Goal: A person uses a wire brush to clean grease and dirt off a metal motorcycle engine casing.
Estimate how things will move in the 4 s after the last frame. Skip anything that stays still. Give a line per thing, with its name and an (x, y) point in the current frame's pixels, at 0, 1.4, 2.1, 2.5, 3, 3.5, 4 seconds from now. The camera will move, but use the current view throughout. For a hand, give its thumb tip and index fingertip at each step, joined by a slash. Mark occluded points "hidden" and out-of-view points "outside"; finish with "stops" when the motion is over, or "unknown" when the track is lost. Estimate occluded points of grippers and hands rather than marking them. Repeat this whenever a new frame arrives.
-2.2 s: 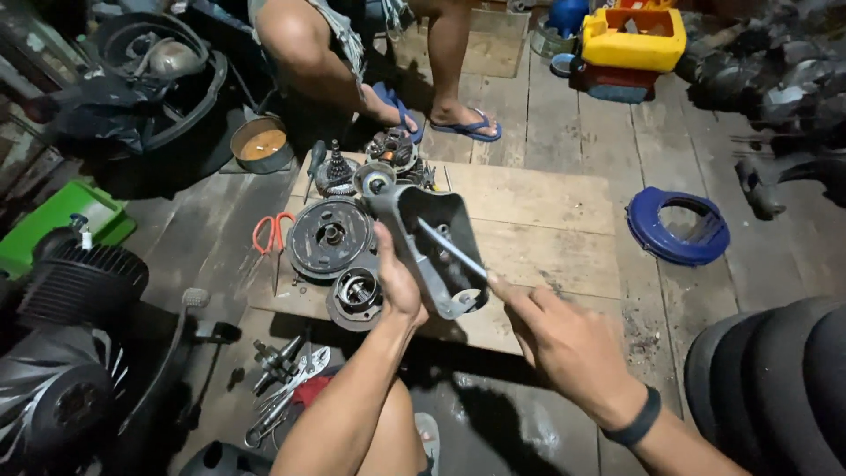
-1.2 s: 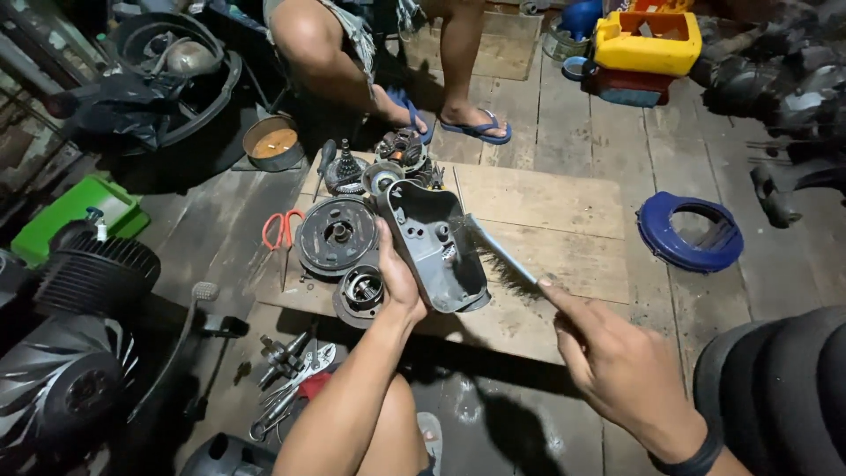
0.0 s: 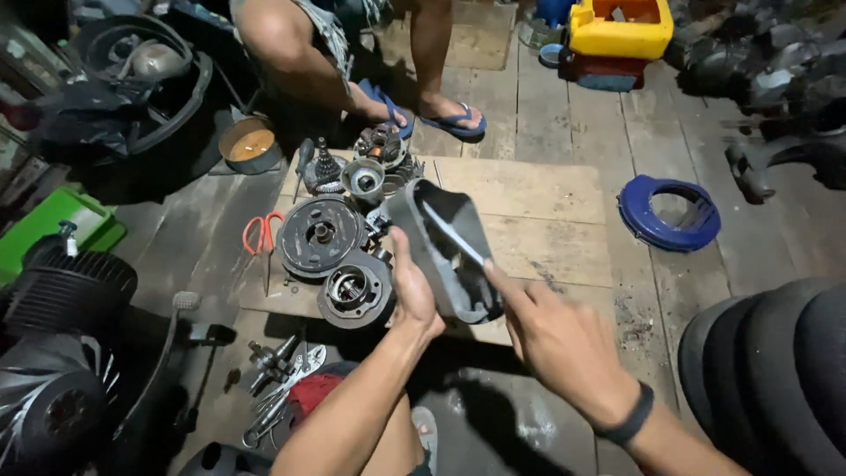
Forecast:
grey metal engine casing: (446, 251) (446, 231) (457, 233) (449, 233) (456, 235) (437, 234) (423, 236)
wire brush with red handle: (471, 253) (474, 254) (478, 232) (471, 234) (477, 229) (479, 267) (532, 261)
left hand: (389, 231)/(442, 218) (397, 210)/(447, 203) (409, 205)/(446, 204) (398, 213)/(451, 211) (405, 210)/(458, 214) (388, 205)/(425, 198) (370, 213)/(419, 204)
right hand: (503, 311)/(490, 263) (511, 310)/(489, 265) (512, 282)/(491, 248) (512, 293)/(487, 246) (515, 282)/(493, 238) (516, 318)/(499, 280) (558, 309)/(557, 276)

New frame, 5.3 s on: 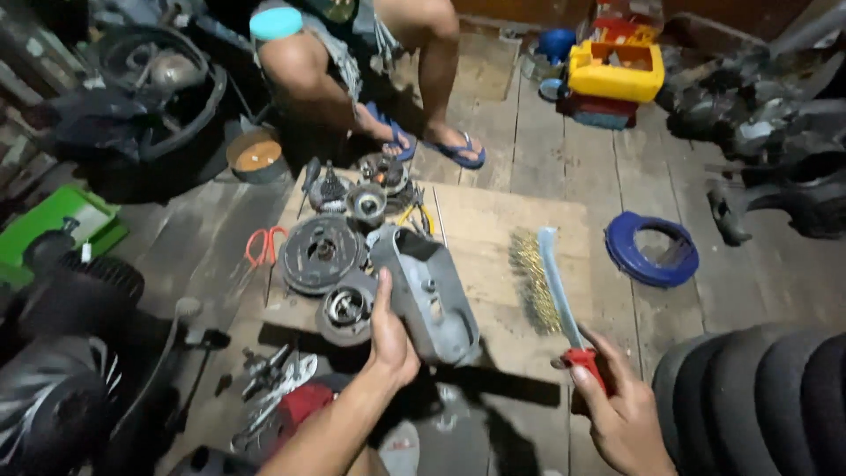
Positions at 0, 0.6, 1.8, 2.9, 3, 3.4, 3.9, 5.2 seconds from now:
grey metal engine casing: (430, 296) (432, 318) (432, 322) (427, 306) (428, 310) (429, 303) (437, 300) (428, 295)
wire brush with red handle: (562, 311) (588, 308) (483, 349) (467, 348) (476, 346) (475, 338) (481, 323) (464, 336)
left hand: (383, 271)/(425, 265) (401, 290)/(447, 289) (382, 306)/(386, 272) (380, 296)/(415, 277) (374, 301)/(422, 281) (373, 292)/(429, 278) (378, 289)/(420, 256) (376, 278)/(417, 257)
right hand: (581, 369)/(585, 329) (593, 359)/(604, 327) (525, 413)/(509, 367) (514, 414)/(487, 376) (519, 409)/(498, 374) (520, 392)/(497, 357) (525, 390)/(503, 337) (508, 390)/(494, 359)

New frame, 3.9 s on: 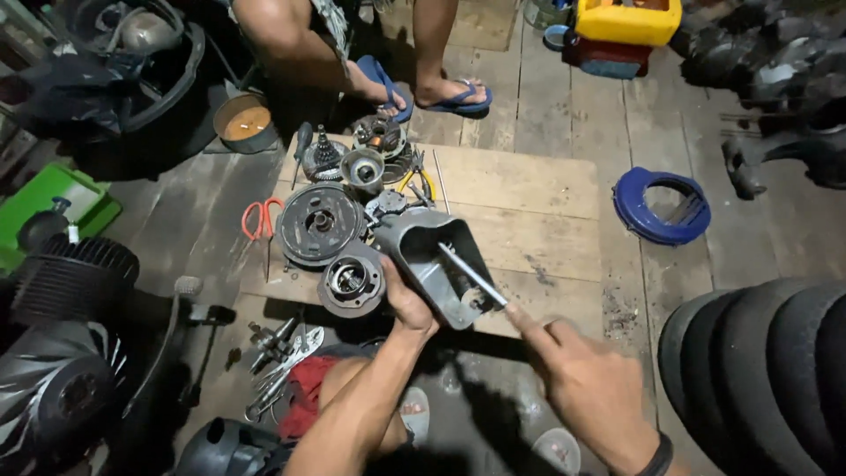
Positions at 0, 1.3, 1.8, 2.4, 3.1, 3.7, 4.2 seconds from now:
grey metal engine casing: (443, 267) (433, 262) (420, 267) (441, 278) (473, 258) (503, 268) (499, 283)
wire brush with red handle: (489, 290) (472, 303) (491, 294) (549, 269) (590, 215) (615, 198) (585, 199)
left hand: (380, 258)/(423, 223) (378, 247)/(419, 223) (365, 248)/(416, 232) (375, 274)/(415, 236) (399, 278)/(432, 235) (438, 252)/(470, 236) (483, 268)/(493, 258)
right hand: (537, 355)/(513, 304) (518, 356)/(504, 326) (529, 348)/(523, 315) (528, 320)/(536, 298) (556, 264)/(577, 249) (581, 258)/(603, 234) (577, 249)/(586, 236)

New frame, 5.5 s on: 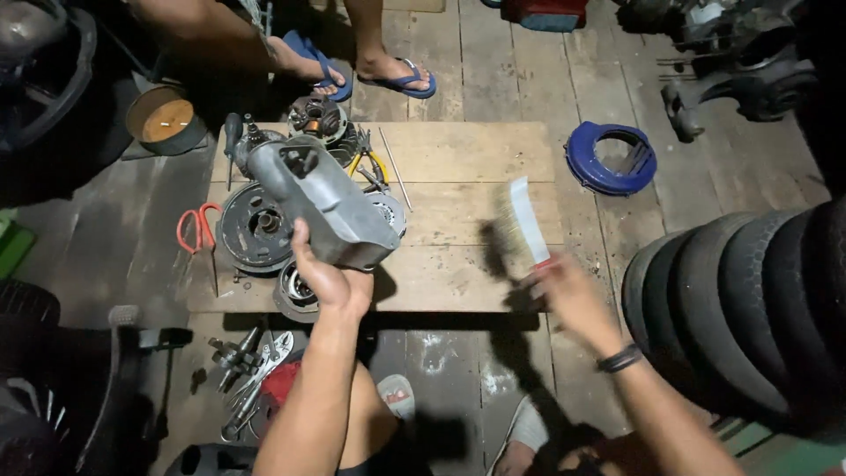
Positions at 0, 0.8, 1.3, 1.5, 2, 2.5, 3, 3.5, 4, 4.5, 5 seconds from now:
grey metal engine casing: (324, 202) (350, 205) (372, 209) (387, 205) (374, 204) (364, 226) (365, 246) (383, 242) (377, 239) (382, 241) (358, 231)
wire brush with red handle: (526, 238) (551, 281) (625, 299) (491, 285) (609, 268) (603, 253) (508, 266) (432, 296) (493, 283) (623, 304) (477, 233)
left hand: (292, 217)/(322, 197) (326, 213)/(355, 199) (347, 212)/(373, 198) (359, 209)/(384, 198) (349, 208)/(374, 198) (334, 233)/(353, 212) (333, 261)/(360, 235) (354, 252)/(379, 231) (352, 249)/(372, 226) (357, 249)/(375, 229) (328, 244)/(355, 220)
right hand: (542, 265)/(542, 259) (540, 328)/(559, 314) (615, 334)/(624, 321) (499, 324)/(496, 310) (602, 307)/(612, 289) (605, 301)/(607, 288) (528, 306)/(519, 296) (444, 324)/(439, 303) (512, 333)/(498, 317) (622, 346)/(628, 330) (493, 277)/(491, 260)

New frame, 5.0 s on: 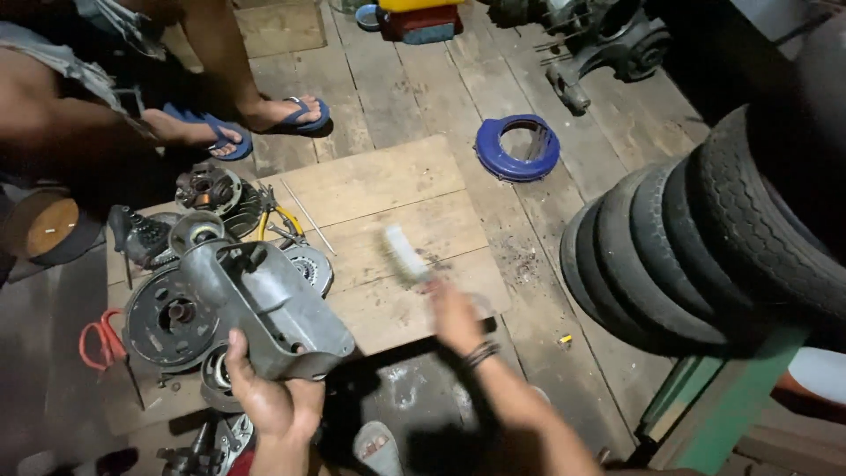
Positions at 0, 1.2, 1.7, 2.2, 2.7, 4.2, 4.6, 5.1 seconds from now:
grey metal engine casing: (267, 308) (283, 312) (262, 310) (263, 303) (285, 299) (336, 391) (328, 390) (381, 419)
wire brush with red handle: (410, 259) (373, 223) (356, 189) (525, 160) (425, 161) (611, 226) (644, 200) (451, 249)
left hand: (233, 334)/(263, 296) (246, 334)/(274, 307) (223, 329)/(246, 310) (231, 320)/(256, 303) (246, 312)/(274, 292) (269, 406)/(338, 348) (277, 397)/(371, 384) (312, 434)/(401, 392)
right hand: (436, 297)/(431, 281) (401, 255)/(389, 239) (375, 212)/(373, 203) (531, 187)/(532, 167) (444, 187)/(442, 172) (616, 269)/(630, 262) (610, 240)/(627, 260) (445, 314)/(455, 307)

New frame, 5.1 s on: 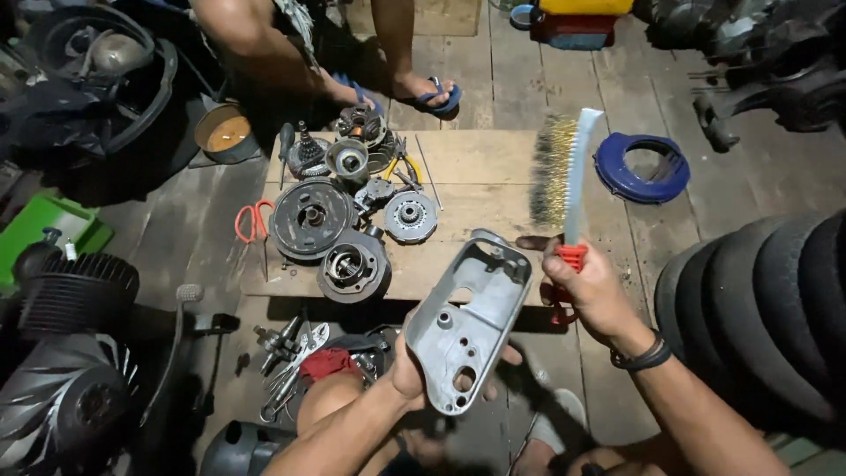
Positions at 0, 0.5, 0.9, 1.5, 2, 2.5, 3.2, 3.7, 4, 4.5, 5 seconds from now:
grey metal engine casing: (469, 320) (490, 318) (497, 316) (486, 258) (477, 252) stops
wire brush with red handle: (568, 205) (575, 204) (574, 206) (576, 219) (570, 274) (521, 292) (507, 284) (506, 278) (509, 280) (511, 282) (515, 288)
left hand: (416, 307)/(489, 308) (444, 295)/(512, 308) (441, 292)/(513, 305) (478, 299)/(444, 246) (471, 247)/(460, 221) (461, 242)/(444, 223) (476, 248)/(461, 226) (472, 247)/(457, 225) (473, 246)/(459, 225) (480, 250)/(465, 225) (469, 240)/(452, 218)
right hand: (545, 259)/(553, 261) (544, 270)/(555, 261) (542, 264)/(555, 266) (542, 260)/(552, 255) (599, 306)/(593, 276) (551, 307)/(537, 294) (543, 312)/(524, 290) (534, 300)/(533, 301) (546, 308)/(553, 311) (547, 309)/(554, 316) (564, 315)/(574, 319)

